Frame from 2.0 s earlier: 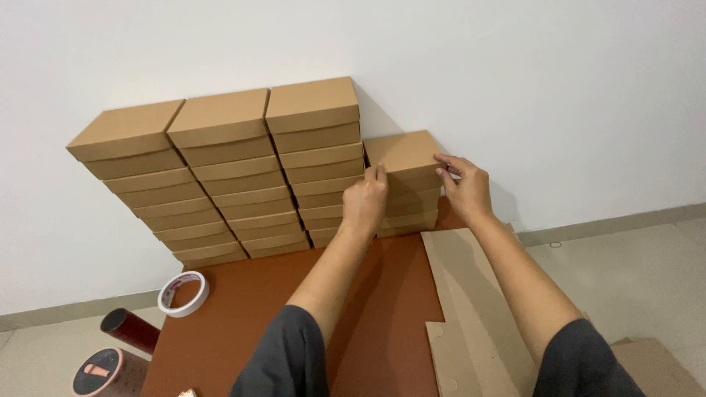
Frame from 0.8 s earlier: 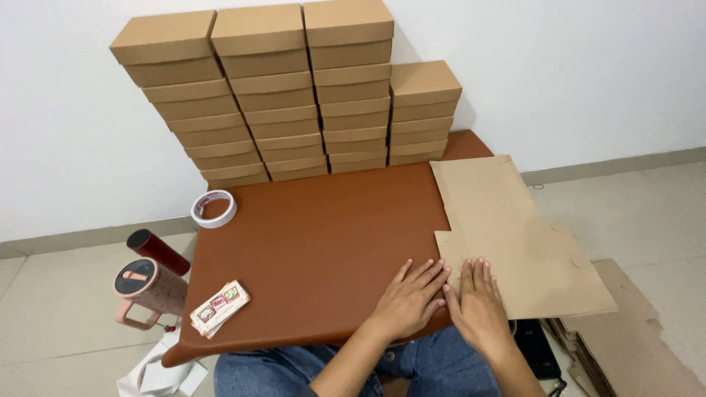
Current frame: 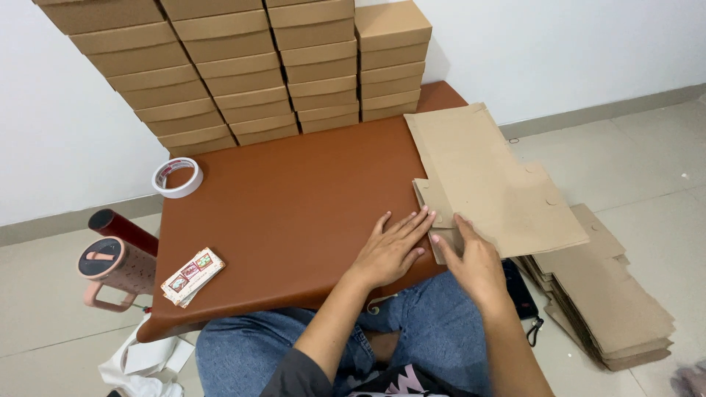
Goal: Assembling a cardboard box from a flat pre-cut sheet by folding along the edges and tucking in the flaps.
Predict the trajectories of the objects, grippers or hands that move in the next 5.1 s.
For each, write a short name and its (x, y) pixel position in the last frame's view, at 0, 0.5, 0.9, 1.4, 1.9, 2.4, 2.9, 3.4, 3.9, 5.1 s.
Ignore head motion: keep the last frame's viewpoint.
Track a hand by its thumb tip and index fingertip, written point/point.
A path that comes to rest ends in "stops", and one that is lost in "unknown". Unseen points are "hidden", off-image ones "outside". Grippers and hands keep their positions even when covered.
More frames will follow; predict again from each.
pre-cut cardboard box sheet: (482, 185) (483, 185) (469, 176) (423, 209) (332, 230) (325, 226) (328, 225) (329, 220) (331, 224) (330, 233)
left hand: (421, 250)/(432, 217) (420, 250)/(430, 227) (420, 250)/(429, 229) (388, 285)/(335, 226) (283, 320)/(283, 318) (279, 288)/(269, 286) (284, 297)/(289, 273) (276, 291)/(279, 262) (287, 299)/(299, 284) (277, 266)/(244, 239)
right hand: (439, 239)/(460, 221) (462, 223)/(463, 222) (503, 208)/(499, 218) (405, 250)/(400, 245) (360, 319)/(360, 291) (381, 265)/(369, 247) (360, 288)/(369, 243) (300, 315)/(298, 266) (398, 273)/(378, 254) (305, 269)/(307, 232)

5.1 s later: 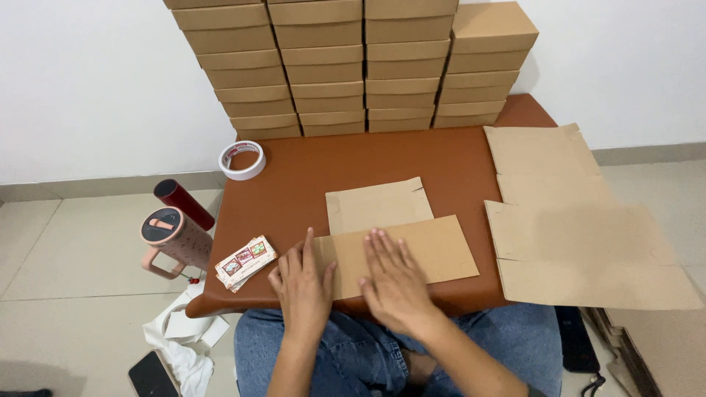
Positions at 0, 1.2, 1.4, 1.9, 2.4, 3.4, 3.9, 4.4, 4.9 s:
pre-cut cardboard box sheet: (388, 240) (397, 235) (394, 272) (379, 236) (387, 234) (377, 237) (388, 245) (379, 238) (384, 234)
left hand: (333, 265)/(307, 233) (335, 244)/(346, 236) (334, 299)/(349, 290) (340, 245)/(327, 239) (338, 248)/(320, 230) (336, 222)/(338, 209) (339, 229)/(327, 194) (341, 223)/(334, 193) (323, 189)/(318, 189)
right hand: (362, 274)/(371, 236) (436, 243)/(437, 222) (446, 295)/(434, 272) (422, 238)/(435, 204) (342, 281)/(344, 247) (405, 220)/(393, 194) (368, 234)/(347, 209) (429, 217)/(420, 192) (356, 312)/(351, 266)

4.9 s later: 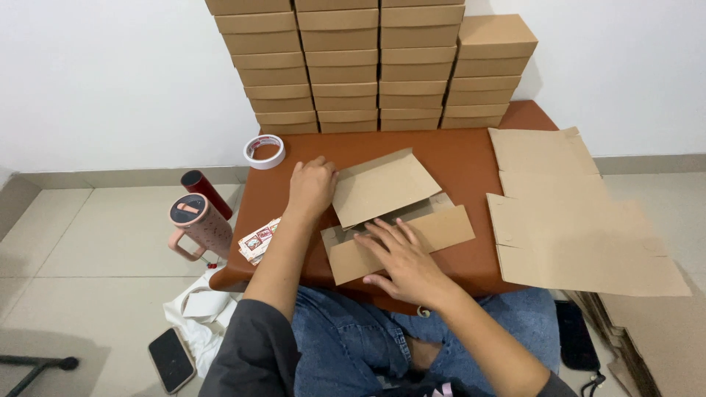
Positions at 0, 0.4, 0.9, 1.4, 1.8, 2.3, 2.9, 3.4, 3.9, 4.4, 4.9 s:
pre-cut cardboard box sheet: (392, 215) (363, 194) (368, 195) (365, 194) (363, 186) (364, 177) (374, 176) (368, 198) (369, 207) (366, 207) (361, 204)
left hand: (337, 174)/(332, 174) (260, 178)/(258, 178) (415, 255)/(418, 232) (412, 261)/(412, 231) (368, 227)/(375, 223) (363, 202)/(352, 176) (376, 223)/(356, 204) (370, 221)/(339, 198) (378, 228)/(350, 202) (378, 229)/(355, 199) (372, 227)/(341, 204)
right hand: (363, 280)/(360, 240) (434, 235)/(426, 237) (439, 227)/(454, 199) (430, 245)/(414, 236) (407, 240)/(415, 233) (404, 220)/(379, 214) (402, 216)/(391, 197) (403, 244)/(391, 226) (439, 249)/(464, 231) (418, 265)/(409, 248) (411, 248)/(440, 197)

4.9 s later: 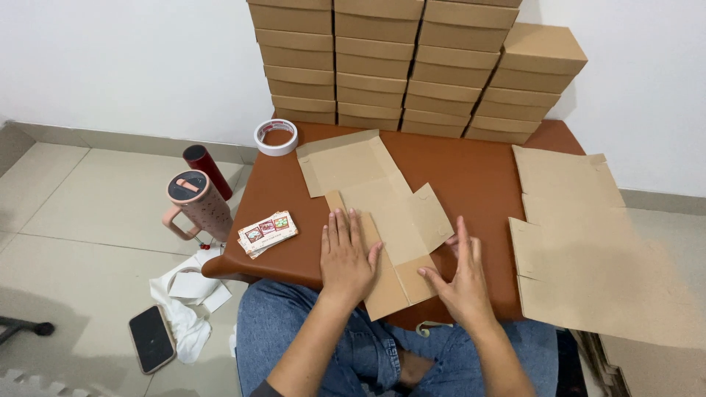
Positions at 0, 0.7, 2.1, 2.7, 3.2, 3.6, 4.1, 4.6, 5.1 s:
pre-cut cardboard box sheet: (375, 216) (367, 217) (383, 233) (391, 230) (389, 232) (386, 237) (415, 212) (420, 216) (406, 207)
left hand: (383, 242)/(352, 212) (384, 243)/(352, 215) (368, 198)/(325, 178) (394, 195)/(368, 177) (378, 164)/(366, 154) (343, 229)/(376, 222) (387, 236)/(388, 232) (426, 274)/(427, 272) (429, 270)/(427, 277)
right hand: (423, 270)/(460, 221) (387, 235)/(396, 205) (411, 212)/(407, 202) (397, 198)/(399, 187) (390, 166)/(398, 160) (398, 273)/(425, 222) (499, 208)/(507, 177) (467, 305)/(471, 299) (442, 268)/(438, 267)

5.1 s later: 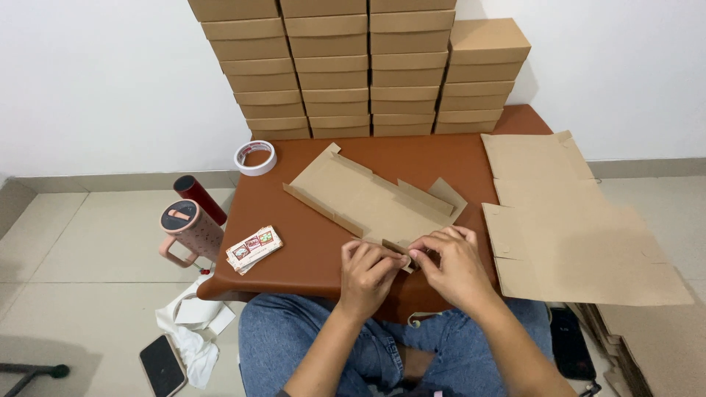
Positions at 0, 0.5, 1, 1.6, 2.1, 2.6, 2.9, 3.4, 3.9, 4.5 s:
pre-cut cardboard box sheet: (375, 204) (370, 204) (364, 204) (362, 205) (357, 203) (361, 205) (361, 208) (377, 226) (377, 220) (378, 213)
left hand: (404, 259)/(403, 266) (403, 260)/(399, 271) (404, 260)/(399, 273) (404, 256)/(399, 270) (403, 252)/(399, 262) (404, 266)/(400, 258) (395, 255)/(393, 263) (342, 273)/(352, 278) (369, 277)/(368, 274) (379, 273)/(376, 276)
right hand: (416, 256)/(413, 255) (419, 258)/(417, 261) (416, 257)/(417, 259) (417, 253)/(417, 254) (414, 251)/(410, 251) (420, 246)/(415, 252) (429, 234)/(417, 234) (459, 272)/(453, 280) (396, 283)/(394, 281) (396, 277)/(390, 278)

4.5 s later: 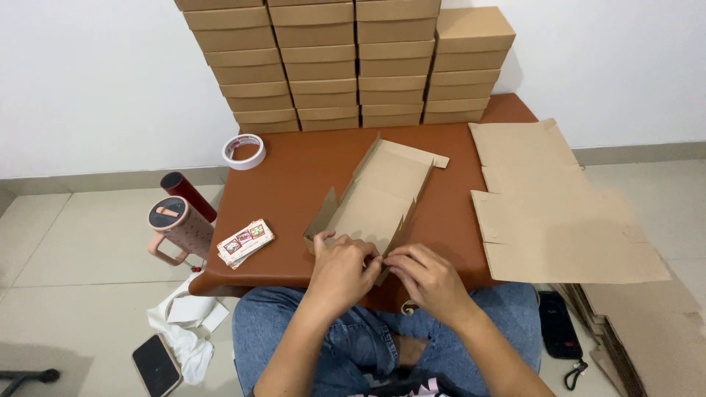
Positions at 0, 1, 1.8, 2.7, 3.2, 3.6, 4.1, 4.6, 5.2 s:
left hand: (377, 262)/(374, 264) (369, 268)/(366, 270) (352, 254)/(350, 259) (349, 262)/(346, 263) (353, 257)/(349, 263) (359, 269)/(352, 264) (355, 281)/(352, 256) (343, 268)/(345, 255) (334, 262)/(332, 255)
right hand: (394, 266)/(388, 266) (409, 274)/(403, 270) (369, 264)/(374, 274) (369, 264)/(371, 275) (363, 267)/(367, 277) (364, 260)/(371, 274) (362, 256)/(363, 262) (359, 253)/(353, 254) (414, 243)/(415, 242)

